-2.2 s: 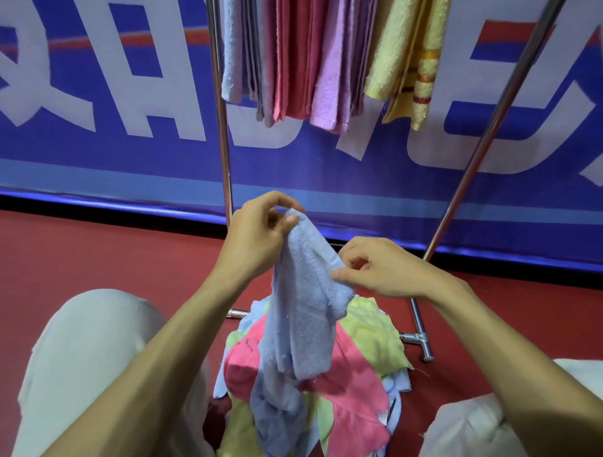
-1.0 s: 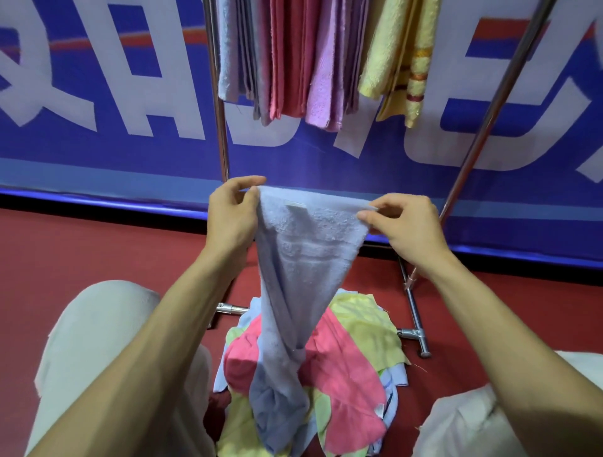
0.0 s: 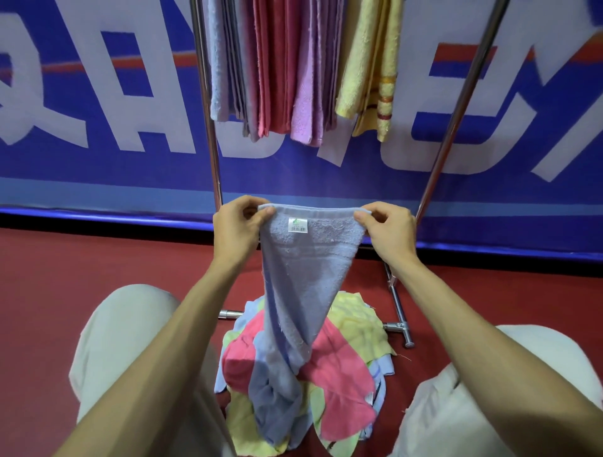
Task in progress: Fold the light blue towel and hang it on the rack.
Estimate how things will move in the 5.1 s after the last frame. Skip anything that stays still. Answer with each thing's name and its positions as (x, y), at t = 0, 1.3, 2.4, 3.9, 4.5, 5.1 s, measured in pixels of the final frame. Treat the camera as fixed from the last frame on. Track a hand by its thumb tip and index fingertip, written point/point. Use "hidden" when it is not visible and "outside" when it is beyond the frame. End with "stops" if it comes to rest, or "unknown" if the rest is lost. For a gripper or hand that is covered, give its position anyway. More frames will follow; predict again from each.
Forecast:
light blue towel: (294, 316) (337, 168) (336, 205) (318, 289) (316, 300) (315, 300)
left hand: (272, 206)/(271, 207) outside outside (289, 210)/(293, 213) (319, 213)/(320, 215) (323, 217)/(313, 208)
right hand: (358, 211)/(355, 216) outside outside (359, 203)/(364, 203) (326, 214)/(324, 215) (323, 213)/(319, 221)

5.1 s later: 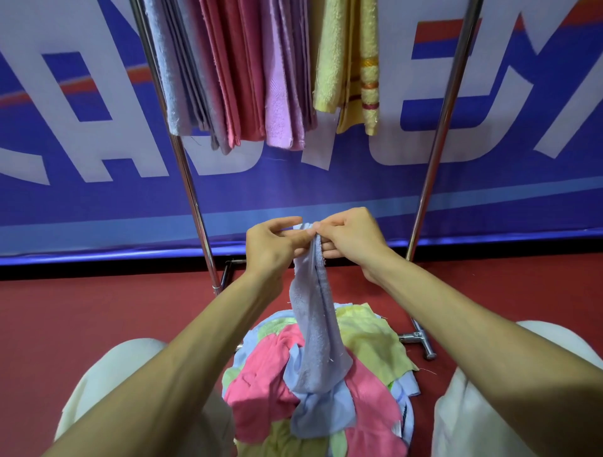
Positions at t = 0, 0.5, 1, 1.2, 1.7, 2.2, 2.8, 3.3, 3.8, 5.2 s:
light blue towel: (318, 335) (324, 333) (324, 325) (324, 321) (321, 320) (316, 284) (365, 147) (358, 140) (362, 169) (353, 183)
left hand: (316, 232)/(303, 222) (288, 258)/(291, 212) (322, 244)/(318, 235) (317, 223)/(311, 231) (317, 210)/(314, 224) (307, 106)/(290, 137) outside unknown
right hand: (315, 226)/(311, 236) (321, 223)/(324, 227) (330, 214)/(323, 214) (343, 199)/(335, 199) (337, 206)/(335, 200) (345, 104)/(335, 95) outside outside outside outside

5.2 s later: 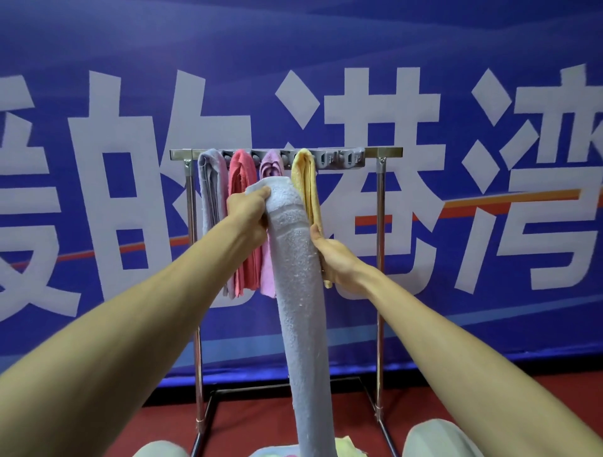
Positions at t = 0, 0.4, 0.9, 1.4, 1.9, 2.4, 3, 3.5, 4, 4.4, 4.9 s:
light blue towel: (303, 330) (301, 329) (304, 323) (311, 307) (297, 284) (304, 279) (310, 254) (312, 220) (352, 243) (349, 213) (324, 225)
left hand: (273, 193)/(273, 192) (247, 200)/(239, 201) (259, 242)/(283, 262) (309, 250)/(308, 253) (296, 217)/(294, 228) (290, 239)/(296, 247) (324, 186)/(333, 207) (324, 167)/(323, 191) (347, 177)/(359, 183) (342, 155)/(351, 157) (325, 151)/(329, 160)
right hand: (307, 225)/(291, 244) (301, 256)/(295, 268) (301, 214)/(297, 216) (319, 195)/(316, 198) (307, 229)/(310, 191) (317, 213)/(321, 206) (338, 194)/(344, 195) (339, 177)/(316, 191) (369, 153)/(367, 166) (366, 156)/(362, 161) (344, 162)/(341, 163)

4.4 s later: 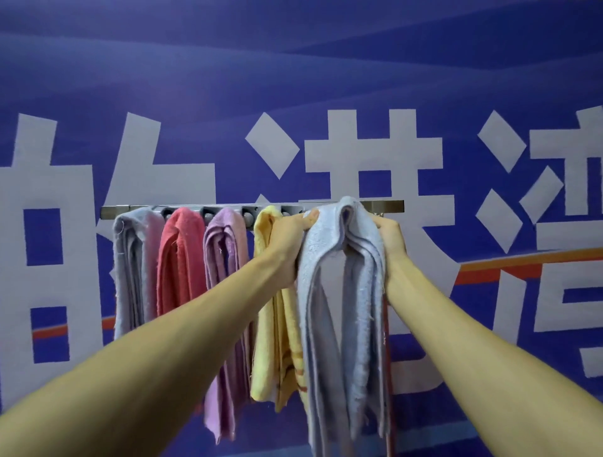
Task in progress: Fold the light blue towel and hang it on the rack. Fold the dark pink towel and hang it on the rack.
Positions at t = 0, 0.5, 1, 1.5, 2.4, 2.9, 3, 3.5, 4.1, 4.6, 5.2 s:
light blue towel: (339, 283) (308, 294) (321, 304) (329, 303) stops
left hand: (320, 217)/(333, 220) (301, 208)/(306, 218) (310, 254)/(305, 252) (293, 309)/(299, 299) outside outside outside outside outside outside outside
right hand: (356, 217)/(349, 225) (328, 221)/(323, 223) (322, 249)/(316, 254) (341, 305)/(341, 297) outside outside outside outside outside outside outside

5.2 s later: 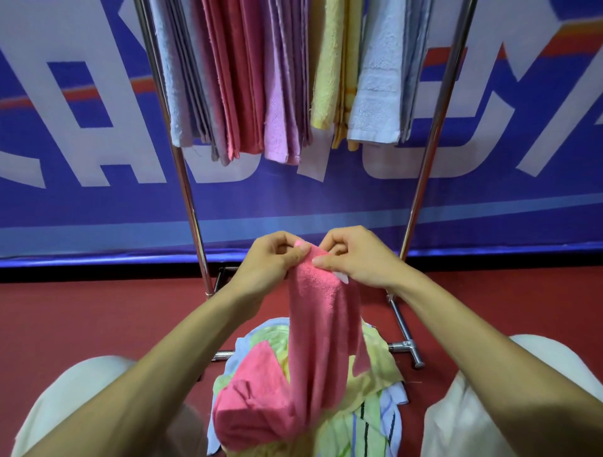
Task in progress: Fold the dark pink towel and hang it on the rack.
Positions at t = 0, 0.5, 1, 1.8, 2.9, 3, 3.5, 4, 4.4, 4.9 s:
dark pink towel: (311, 358) (291, 339) (276, 331) (300, 344) (301, 349) (301, 349) (281, 336) (265, 322) (267, 328) (280, 338)
left hand: (307, 245)/(310, 252) (263, 218)/(273, 223) (223, 229)/(224, 211) (290, 232)/(295, 237) (312, 240)/(312, 230) (308, 236)/(309, 230) (274, 214)/(281, 213) (222, 200)/(232, 199) (227, 201)/(233, 199) (243, 203)/(250, 202)
right hand: (310, 264)/(320, 261) (310, 287)/(324, 282) (339, 285)/(351, 290) (313, 262)/(305, 245) (311, 232)/(319, 240) (308, 233)/(318, 240) (311, 251)/(329, 262) (322, 213)/(324, 218) (329, 219)/(333, 206) (344, 208)/(348, 195)

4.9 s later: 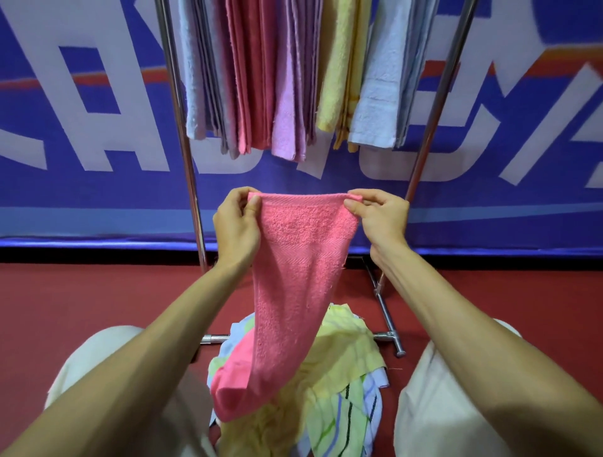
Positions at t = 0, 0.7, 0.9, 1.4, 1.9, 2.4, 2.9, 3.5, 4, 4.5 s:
dark pink towel: (287, 311) (309, 232) (332, 217) (334, 216) (303, 297) (299, 322) (302, 316) (299, 326) (302, 331) (303, 337)
left hand: (254, 194)/(259, 194) outside outside outside (263, 172)/(261, 174) (273, 216)/(270, 218) (277, 217)/(273, 220) (306, 227)/(305, 225) (306, 236)/(304, 226) (289, 257)/(286, 207)
right hand: (343, 204)/(348, 193) outside outside outside (349, 173)/(347, 172) (350, 227)/(349, 229) (345, 226)/(344, 226) (308, 230)/(306, 234) (310, 229)/(307, 238) (310, 234)/(315, 240)

